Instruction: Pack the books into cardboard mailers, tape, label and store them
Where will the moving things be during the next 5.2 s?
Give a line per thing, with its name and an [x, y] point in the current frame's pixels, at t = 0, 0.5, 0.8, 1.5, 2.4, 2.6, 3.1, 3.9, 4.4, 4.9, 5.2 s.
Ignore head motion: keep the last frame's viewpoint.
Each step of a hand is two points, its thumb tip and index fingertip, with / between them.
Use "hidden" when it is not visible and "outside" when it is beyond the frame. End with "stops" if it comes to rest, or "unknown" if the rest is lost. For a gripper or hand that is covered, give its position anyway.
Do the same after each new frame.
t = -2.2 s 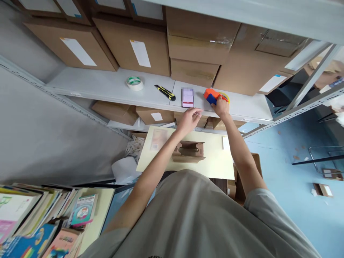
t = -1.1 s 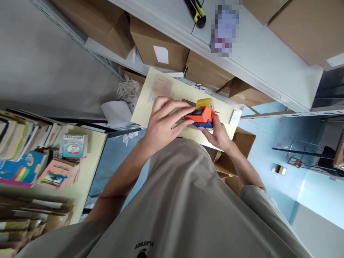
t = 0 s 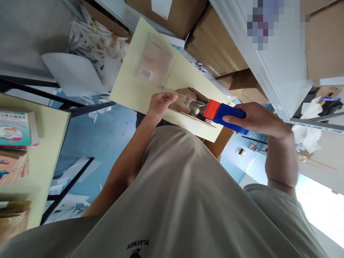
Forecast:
orange and blue tape dispenser: [221, 115] [212, 109] [210, 108] [199, 108] [206, 112] [208, 113] [223, 124] [215, 120] [283, 71] [285, 63] [285, 63]
small brown cardboard mailer box: [191, 105] [186, 102] [187, 103] [188, 101] [201, 110] [203, 110] [201, 109] [201, 109] [221, 117] [208, 111] [200, 108]
left hand: [180, 92]/[173, 100] [184, 94]/[178, 101] [181, 98]/[177, 93] [193, 113]/[200, 98] [194, 123]/[197, 95] [197, 122]/[195, 93] [197, 123]/[192, 92] [192, 119]/[195, 96] [267, 98]/[295, 83] [202, 92]/[198, 78] [191, 107]/[179, 97]
right hand: [220, 118]/[232, 124] [203, 108]/[222, 118] [200, 108]/[220, 119] [190, 109]/[208, 118] [196, 112]/[203, 107] [200, 114]/[206, 110] [217, 125]/[223, 124] [213, 121]/[214, 124] [273, 78]/[276, 75] [249, 96]/[255, 88] [204, 114]/[209, 111]

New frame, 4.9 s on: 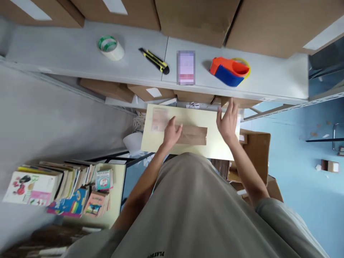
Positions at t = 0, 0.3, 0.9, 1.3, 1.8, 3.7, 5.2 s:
small brown cardboard mailer box: [190, 135] [191, 134] [193, 126] [190, 130] [191, 122] [190, 126] [190, 126]
plastic-wrapped pink book: [160, 120] [160, 120] [160, 120] [160, 120] [160, 120] [155, 118] [191, 126]
left hand: [183, 123]/[179, 115] [185, 135]/[176, 132] [178, 135]/[177, 135] [176, 141]/[178, 136] unknown
right hand: [218, 108]/[226, 98] [197, 136]/[206, 131] [210, 137]/[210, 129] [207, 143]/[203, 140] [213, 125]/[208, 125] [156, 122]/[156, 121] [199, 124]/[194, 123]

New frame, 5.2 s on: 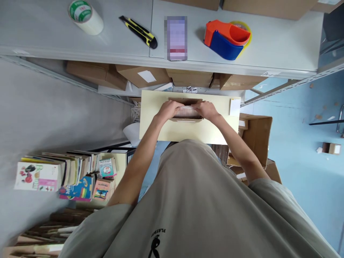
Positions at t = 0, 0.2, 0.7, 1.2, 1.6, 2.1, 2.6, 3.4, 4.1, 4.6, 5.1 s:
orange and blue tape dispenser: [227, 39] [227, 39] [227, 39] [227, 39] [227, 39] [227, 39] [227, 39] [225, 38] [180, 110] [171, 121] [174, 117]
left hand: [180, 109]/[184, 107] [181, 111]/[185, 112] [173, 119]/[167, 107] [178, 119]/[175, 110] [177, 114]/[174, 105] [173, 114]/[175, 113] [171, 113]/[175, 113] [211, 50]/[216, 41] [174, 122]/[175, 122] [159, 111]/[160, 114] [161, 111]/[163, 116]
right hand: [195, 108]/[191, 107] [195, 110]/[191, 112] [202, 111]/[204, 105] [194, 119]/[197, 108] [197, 113]/[200, 104] [199, 115]/[197, 112] [197, 114]/[197, 113] [215, 42]/[226, 37] [174, 117]/[178, 115] [168, 131]/[176, 124] [164, 119]/[184, 122]

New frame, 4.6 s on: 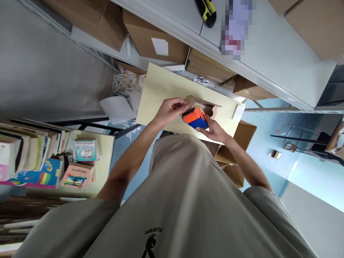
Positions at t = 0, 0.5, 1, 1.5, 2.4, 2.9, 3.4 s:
orange and blue tape dispenser: [196, 118] [205, 117] [208, 109] [206, 109] [207, 110] [208, 112] [222, 116]
left hand: [190, 105]/[185, 107] [182, 102]/[180, 107] [181, 101]/[180, 107] [185, 104]/[184, 105] [200, 118]/[202, 98] [197, 114]/[198, 107] [195, 114]/[195, 106]
right hand: [195, 129]/[197, 121] [197, 117]/[212, 123] [194, 108]/[214, 116] [191, 109]/[211, 114] [192, 111]/[208, 110] [196, 112]/[210, 112] [211, 116]/[223, 118]

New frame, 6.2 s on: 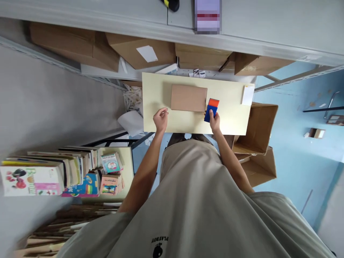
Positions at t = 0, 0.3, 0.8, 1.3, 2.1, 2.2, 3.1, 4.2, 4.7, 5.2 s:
orange and blue tape dispenser: [211, 110] [215, 121] [221, 121] [227, 125] [223, 129] [222, 130] [218, 132] [220, 111] [221, 111] [217, 118]
left hand: [168, 109]/[169, 109] [176, 116]/[176, 118] [200, 121]/[200, 125] [220, 127]/[217, 129] [217, 130]/[212, 129] [213, 130]/[208, 131] [209, 132]/[205, 131] [195, 108]/[191, 109] [191, 105]/[191, 108] [196, 106]/[192, 109]
right hand: [211, 109]/[209, 114] [214, 120]/[212, 123] [220, 122]/[219, 123] [228, 129]/[225, 127] [224, 134]/[223, 129] [223, 135]/[222, 129] [219, 140]/[219, 128] [217, 116]/[222, 108] [216, 117]/[222, 110] [212, 124]/[215, 118]

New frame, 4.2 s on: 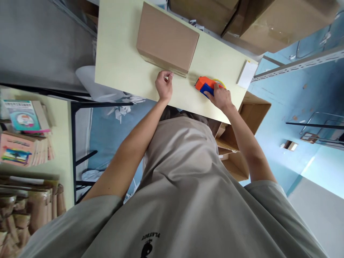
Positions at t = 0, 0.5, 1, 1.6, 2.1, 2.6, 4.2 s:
orange and blue tape dispenser: [209, 86] [210, 87] [203, 94] [221, 94] [195, 81] [194, 100] [205, 71]
small brown cardboard mailer box: [167, 40] [167, 40] [171, 49] [174, 53] [175, 59] [172, 59] [169, 59]
left hand: [177, 69]/[173, 72] [174, 68]/[174, 73] [179, 67]/[174, 73] [177, 71]/[167, 71] [176, 61]/[159, 40] [190, 67]/[177, 37] [184, 89]/[187, 72]
right hand: [203, 90]/[213, 85] [202, 91]/[211, 87] [196, 99]/[201, 96] [213, 97]/[218, 95] [188, 87]/[190, 83] [191, 107]/[191, 103] [199, 70]/[201, 75]

